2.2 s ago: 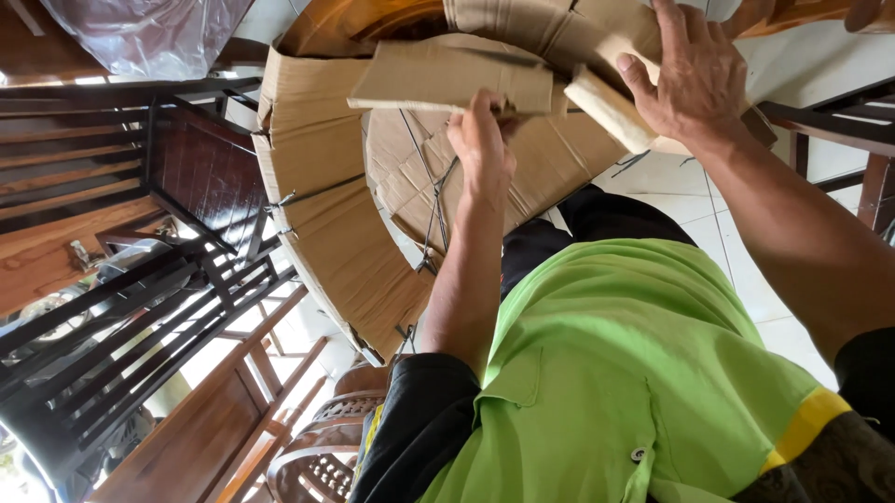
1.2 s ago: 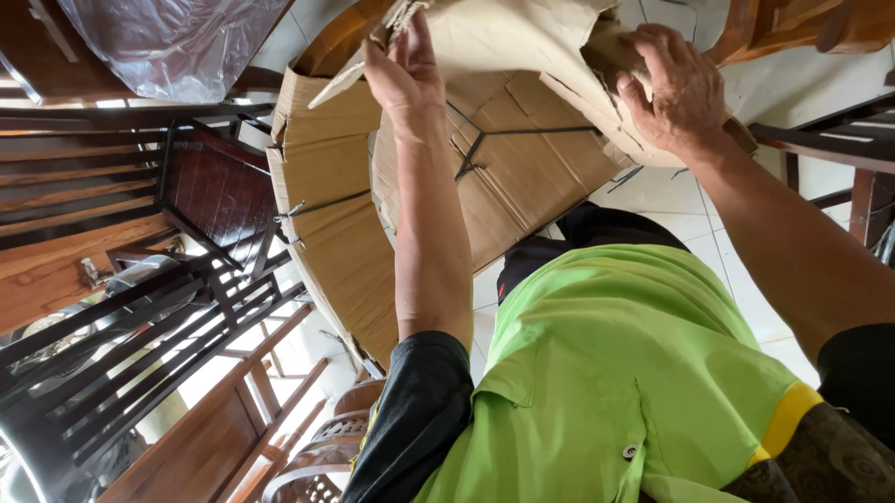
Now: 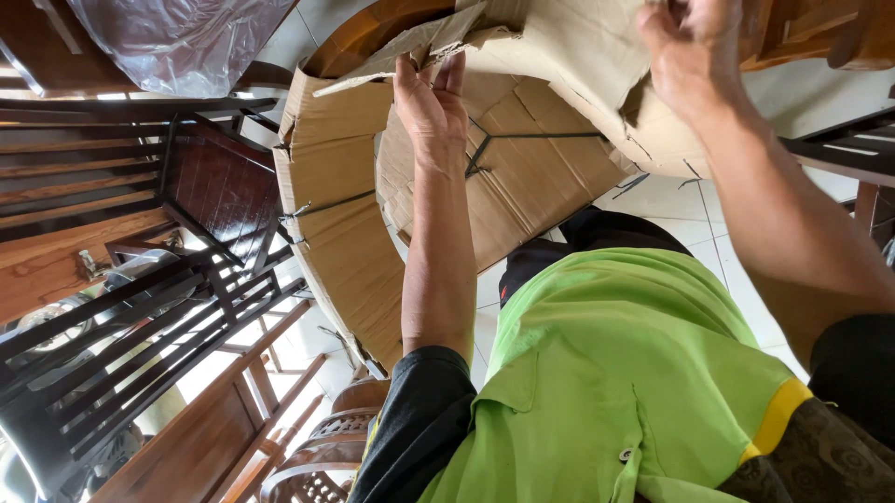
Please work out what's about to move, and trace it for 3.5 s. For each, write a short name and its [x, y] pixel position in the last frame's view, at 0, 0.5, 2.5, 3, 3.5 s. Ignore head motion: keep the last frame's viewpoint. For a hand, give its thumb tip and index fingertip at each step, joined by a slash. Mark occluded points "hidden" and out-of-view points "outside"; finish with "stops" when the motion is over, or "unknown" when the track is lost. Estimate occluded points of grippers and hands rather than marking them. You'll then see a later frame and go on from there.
creased brown cardboard sheet: [538, 42] [525, 49] [496, 65] [488, 79] [547, 85]
left hand: [407, 50]/[417, 39] [440, 4]/[442, 28] [456, 72]/[439, 42] unknown
right hand: [645, 12]/[666, 26] [577, 73]/outside unknown

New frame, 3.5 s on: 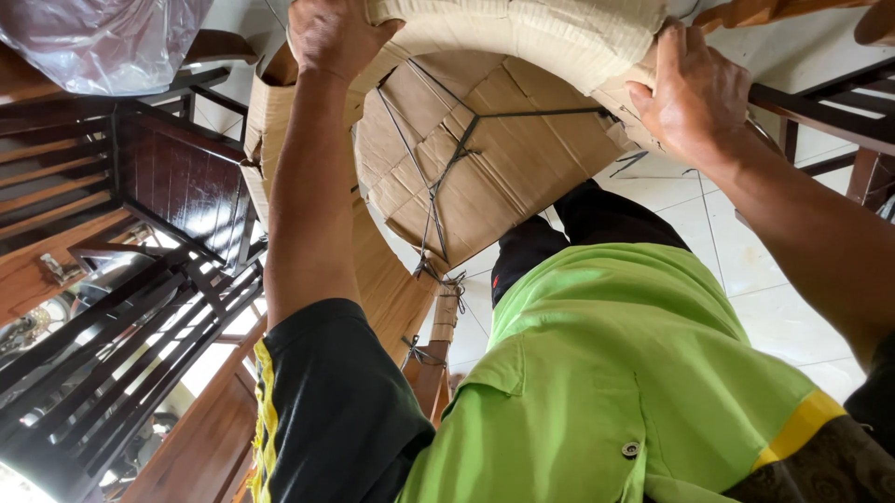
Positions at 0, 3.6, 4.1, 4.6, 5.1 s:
creased brown cardboard sheet: [517, 28] [499, 27] [486, 40] [468, 58] [469, 53]
left hand: [402, 24]/outside [395, 25]/outside [415, 71]/[358, 52] [372, 70]/[409, 42] [456, 128]/[475, 143]

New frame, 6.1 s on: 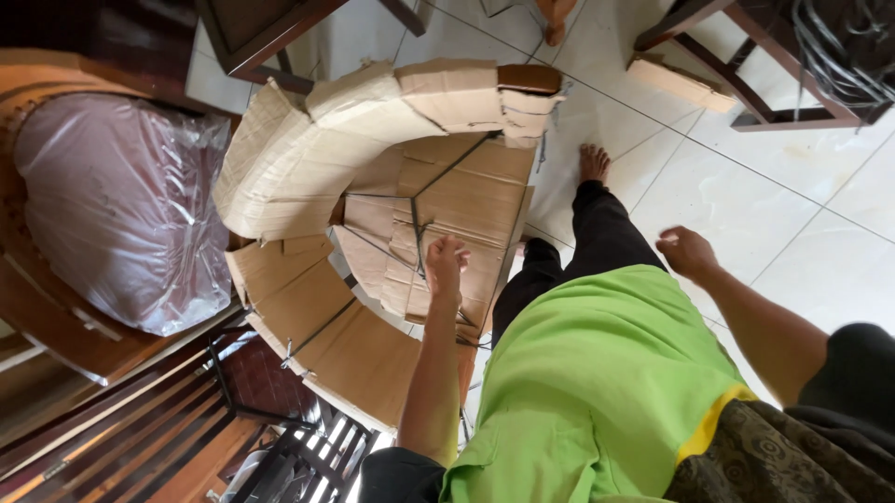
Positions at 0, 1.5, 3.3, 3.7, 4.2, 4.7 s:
creased brown cardboard sheet: [308, 140] [350, 193] hidden [344, 195] [305, 157] [318, 150]
dark grey plastic string: hidden [543, 97] [543, 97] [487, 104] [336, 110] [383, 127]
left hand: [453, 240]/[452, 242] [312, 190]/[321, 211] [343, 250]/[345, 261] [341, 221]/[341, 246] [307, 145]/[329, 181] [354, 182]/[354, 159]
right hand: [650, 243]/[657, 235] [638, 147]/[635, 141] [512, 83]/[515, 87] [448, 85]/[446, 77] [287, 103]/[286, 106] [350, 132]/[318, 138]

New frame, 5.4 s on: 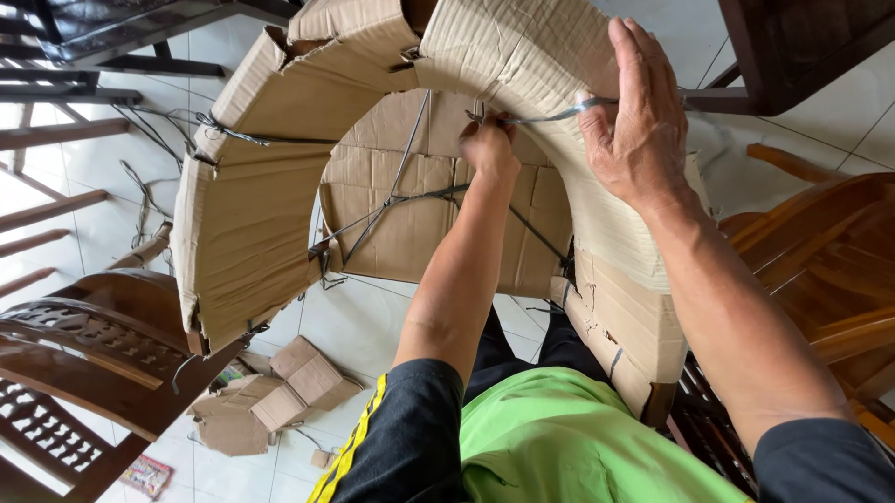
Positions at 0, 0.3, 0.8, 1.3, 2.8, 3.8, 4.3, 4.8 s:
creased brown cardboard sheet: [566, 84] [555, 103] [518, 149] [528, 155] [574, 110] [566, 86] [586, 90] [582, 89]
dark grey plastic string: [576, 109] [578, 142] [597, 185] [447, 275] [522, 173] outside outside outside
left hand: [496, 119]/[490, 119] [495, 120]/[499, 104] [509, 118]/[515, 106] [476, 141]/[482, 134] [483, 125]/[482, 109] [502, 24]/[494, 26] outside outside
right hand: [605, 109]/[617, 25] [566, 157]/[595, 58] [488, 220]/[524, 142] [549, 188]/[550, 123] outside outside outside outside

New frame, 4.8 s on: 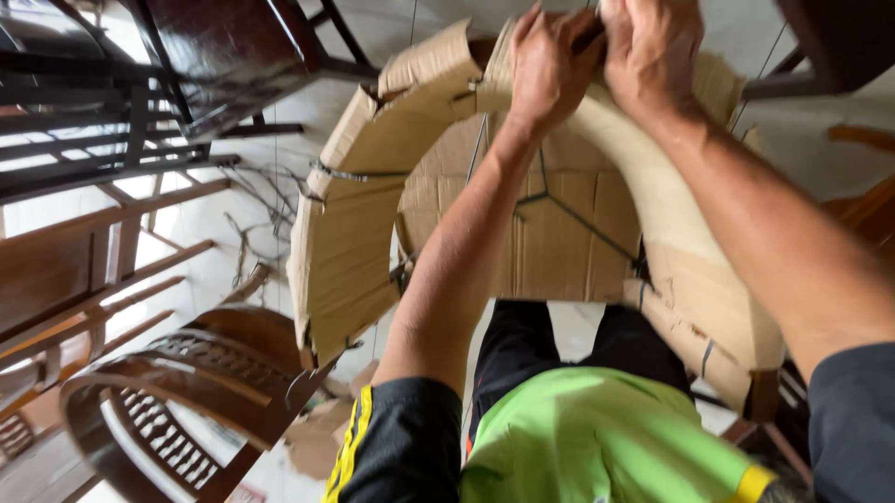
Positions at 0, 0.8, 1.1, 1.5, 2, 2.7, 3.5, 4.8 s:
creased brown cardboard sheet: [629, 126] [611, 114] [611, 117] [611, 118] [653, 138] stops
dark grey plastic string: [594, 31] [570, 13] [577, 16] [569, 22] [552, 48] [580, 53] [573, 47] [596, 56]
left hand: [605, 31]/[594, 49] [578, 24]/[573, 49] [582, 17]/[568, 48] [573, 15]/[565, 52] [546, 38]/outside [581, 61]/[574, 60] [569, 57]/[550, 72] [586, 57]/[572, 76]
right hand: outside/[624, 19] [583, 34]/outside [585, 38]/[603, 8] [587, 43]/[583, 15] [571, 58]/[578, 59] [590, 25]/[596, 52] [582, 27]/[592, 48] outside/[624, 19]

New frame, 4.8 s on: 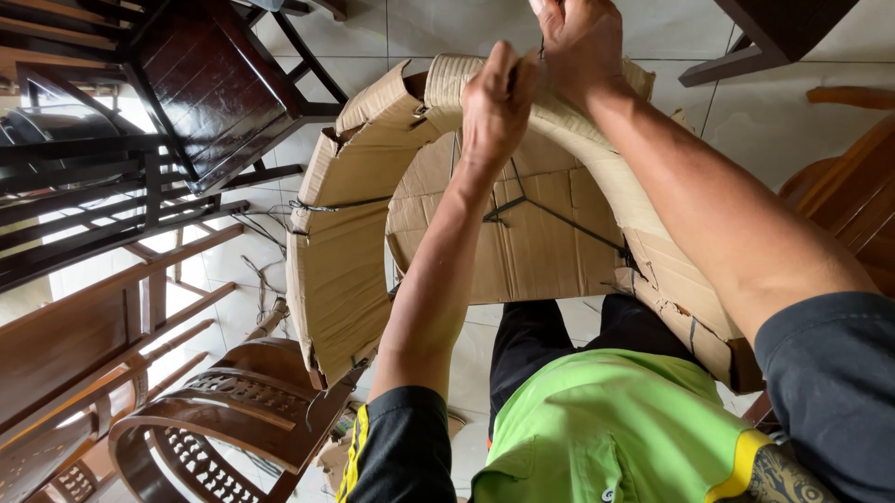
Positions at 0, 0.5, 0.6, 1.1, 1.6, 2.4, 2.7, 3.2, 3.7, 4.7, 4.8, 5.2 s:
dark grey plastic string: [540, 56] [560, 52] [563, 50] [554, 46] [560, 48] [562, 50] [540, 51] [538, 55] [532, 56] [534, 64] stops
left hand: [527, 59]/[519, 79] [523, 70]/[535, 63] [522, 73]/[535, 62] [522, 77]/[540, 59] [527, 74]/[543, 62] [528, 79]/[545, 63] [530, 71]/[540, 58] [532, 66]/[535, 57] [530, 60]/[538, 62] [530, 76]/[533, 73] [531, 76]/[532, 73] [533, 82]/[534, 83]
right hand: outside/[562, 17] [592, 38]/[599, 44] [599, 33]/[606, 44] [575, 21]/[584, 40] [582, 4]/[602, 33] outside/[612, 48] [572, 19]/[570, 44] [559, 36]/[559, 54] [536, 75]/[530, 71] [547, 61]/[553, 73] [546, 57]/[549, 73] [538, 55]/[540, 70]

